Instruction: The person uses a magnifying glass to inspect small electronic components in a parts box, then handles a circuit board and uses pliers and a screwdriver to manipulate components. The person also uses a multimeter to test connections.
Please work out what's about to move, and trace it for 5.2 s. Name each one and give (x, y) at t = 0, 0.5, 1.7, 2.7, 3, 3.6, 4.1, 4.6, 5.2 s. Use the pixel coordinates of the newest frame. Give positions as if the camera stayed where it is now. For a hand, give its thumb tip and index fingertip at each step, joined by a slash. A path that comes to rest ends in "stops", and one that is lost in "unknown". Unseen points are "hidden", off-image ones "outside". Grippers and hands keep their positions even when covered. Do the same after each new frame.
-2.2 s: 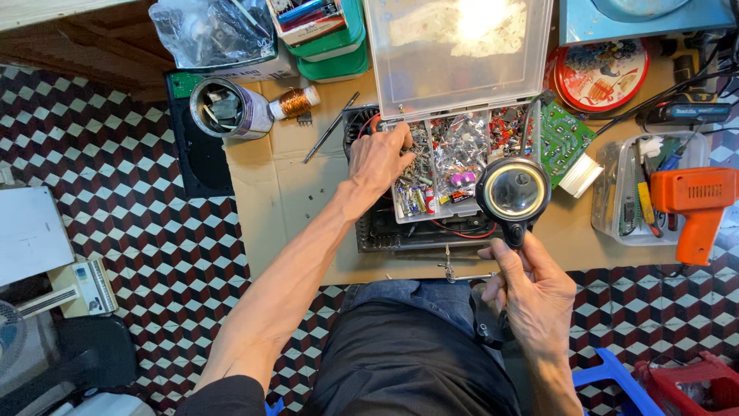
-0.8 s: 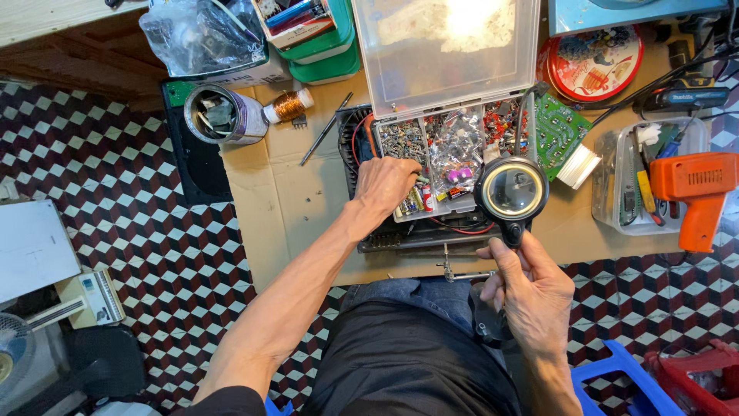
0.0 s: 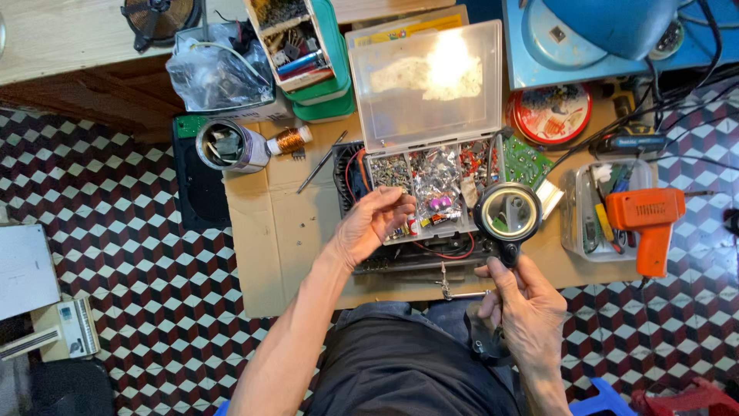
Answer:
black magnifying glass on a clip stand: (508, 222) (563, 162) (569, 117) (566, 114) stops
tiny electronic component: (406, 195) (466, 146) (540, 115) (539, 115) (540, 115) (541, 113) stops
left hand: (393, 191)/(398, 194) (453, 152)/(461, 143) (515, 113)/(528, 104) (518, 108)/(532, 100) (517, 106)/(530, 98) (520, 108)/(531, 96) (521, 108)/(530, 96) (518, 108)/(529, 100) (524, 105)/(533, 99)
right hand: (495, 262)/(485, 259) (556, 209)/(542, 197) (577, 169)/(562, 145) (570, 167)/(563, 144) stops

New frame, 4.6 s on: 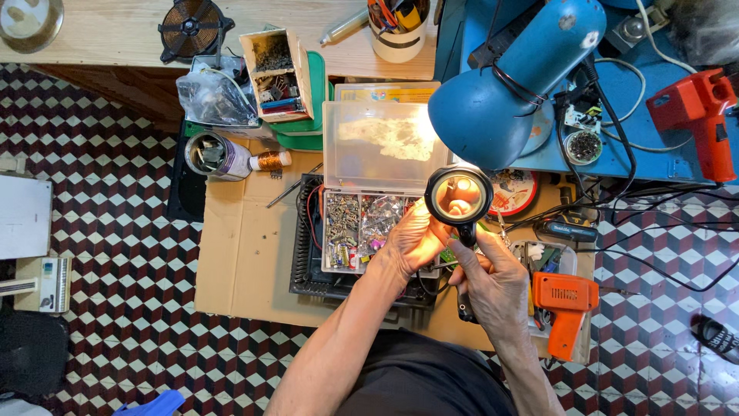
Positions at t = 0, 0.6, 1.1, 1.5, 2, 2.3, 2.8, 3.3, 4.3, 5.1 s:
black magnifying glass on a clip stand: (460, 203) (460, 203) (458, 204) (474, 211) (455, 238) (441, 246) (439, 253) (413, 259) (158, 243) (185, 223)
left hand: (439, 190)/(452, 185) (441, 189)/(453, 186) (439, 189)/(453, 184) (441, 205)/(450, 194) (328, 238)/(328, 230) (336, 205)/(332, 200) (341, 174)/(337, 172) (330, 180)/(333, 187) (179, 257)/(184, 245) (198, 244)/(192, 228)
right hand: (453, 249)/(456, 227) (453, 248)/(455, 228) (453, 248)/(454, 229) (466, 254)/(463, 236) (460, 279)/(457, 262) (449, 286)/(447, 264) (434, 297)/(436, 283) (407, 298)/(412, 285) (163, 263)/(166, 253) (277, 247)/(290, 228)

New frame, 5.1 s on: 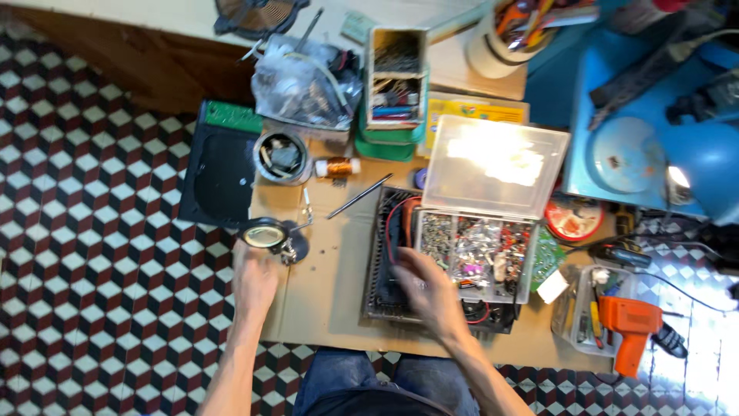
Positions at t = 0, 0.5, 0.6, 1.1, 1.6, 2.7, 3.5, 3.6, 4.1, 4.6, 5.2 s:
black magnifying glass on a clip stand: (268, 237) (284, 236) stops
clear plastic parts box with hinged lid: (480, 233) (476, 234) (475, 232) (502, 255) (483, 264) (490, 258) (497, 198) (499, 198) (495, 163) (502, 130) (502, 130)
green circuit board with white ribbon cable: (547, 260) (547, 260) (547, 260) (547, 260) (547, 260) (547, 260) (547, 260) (547, 260) (537, 243) (533, 242) (545, 243)
left hand: (270, 259)/(266, 241) (438, 184)/(422, 157) (439, 176)/(426, 153) (438, 226)/(447, 210) (418, 263)/(414, 239) (449, 252)/(429, 232) (474, 187)/(448, 164) (473, 188)/(448, 164) (463, 165)/(435, 147) (452, 146)/(424, 135) (330, 282)/(322, 275)
right hand: (399, 272)/(404, 251) (530, 293)/(528, 288) (530, 289)/(527, 285) (553, 281)/(532, 277) (564, 288)/(537, 280) (564, 279)/(545, 270) (565, 229)/(548, 218) (568, 230)/(551, 218) (569, 250)/(550, 245) (542, 254)/(530, 249) (540, 282)/(550, 266)

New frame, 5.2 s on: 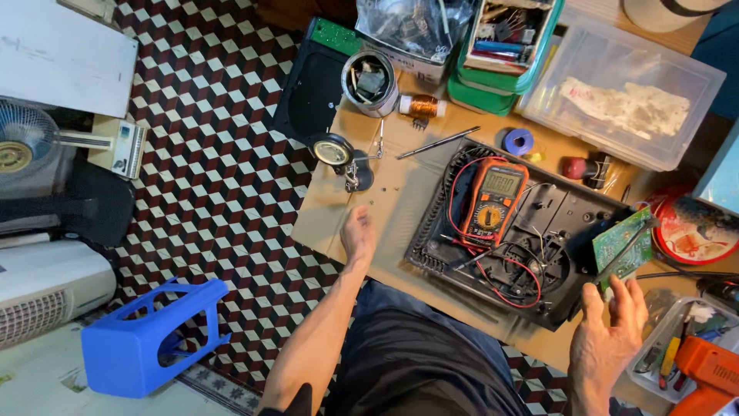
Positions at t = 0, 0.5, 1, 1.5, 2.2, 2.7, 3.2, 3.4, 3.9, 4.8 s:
tiny electronic component: hidden hidden hidden (728, 338) (727, 335) (676, 314) (622, 309) (629, 322) outside outside
left hand: (371, 213)/(365, 205) (369, 196)/(367, 191) (550, 259)/(552, 245) (699, 333)/(718, 322) (707, 331)/(719, 317) (665, 314)/(667, 294) (607, 314)/(614, 293) (614, 331)/(621, 309) (735, 368)/outside outside
right hand: (590, 289)/(614, 277) (521, 317)/(539, 302) (578, 353)/(585, 339) outside outside (603, 345)/(598, 333) (608, 335)/(603, 322) (615, 330)/(614, 317) outside outside

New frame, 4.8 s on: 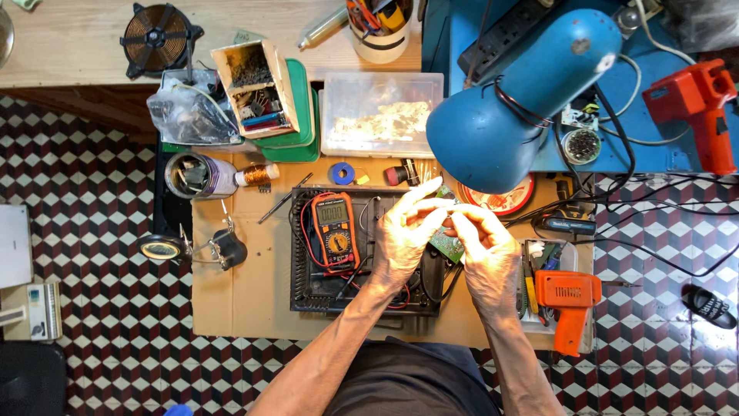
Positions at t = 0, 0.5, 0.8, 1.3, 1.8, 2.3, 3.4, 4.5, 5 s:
left hand: (443, 215)/(438, 183) (440, 212)/(443, 200) (444, 214)/(442, 198) (451, 213)/(455, 205) (453, 208)/(456, 201) (458, 204)/(459, 195) (460, 207)/(445, 181) (464, 206)/(450, 182) (460, 205)/(443, 175)
right hand: (459, 219)/(453, 211) (454, 217)/(454, 208) (457, 217)/(456, 207) (464, 212)/(462, 206) (466, 207)/(461, 206) (469, 205)/(464, 203) (469, 210)/(468, 203) (471, 205)/(465, 200) (469, 206)/(463, 199)

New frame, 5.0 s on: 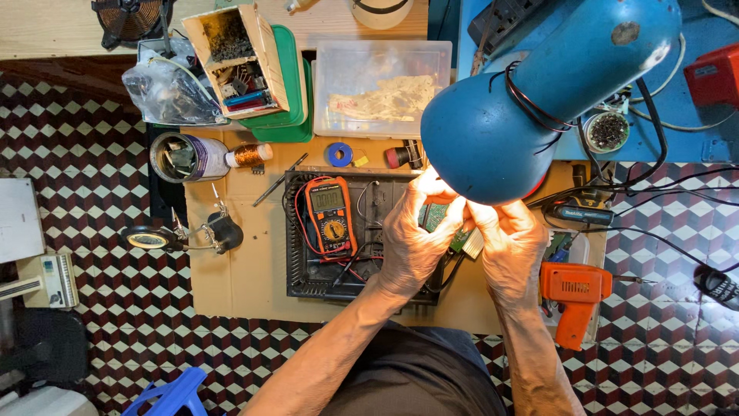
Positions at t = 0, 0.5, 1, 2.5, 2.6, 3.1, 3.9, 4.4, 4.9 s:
tiny electronic component: hidden hidden (390, 234) (304, 298) (303, 296) (330, 281) (487, 191) hidden hidden
tiny electronic component: hidden hidden hidden (252, 230) (248, 228) (270, 224) (475, 175) hidden hidden
left hand: (463, 200)/(444, 166) (463, 206)/(447, 180) (307, 270)/(289, 251) (254, 228)/(248, 228) (249, 229)/(246, 227) (261, 239)/(259, 220) (463, 191)/(467, 166) (475, 184)/(473, 157) (476, 184)/(471, 148)
right hand: (473, 200)/(467, 191) (478, 197)/(470, 192) (403, 228)/(399, 224) (310, 299)/(312, 291) (309, 296)/(311, 289) (340, 292)/(340, 279) (494, 214)/(501, 193) (494, 206)/(502, 180) (496, 204)/(501, 179)

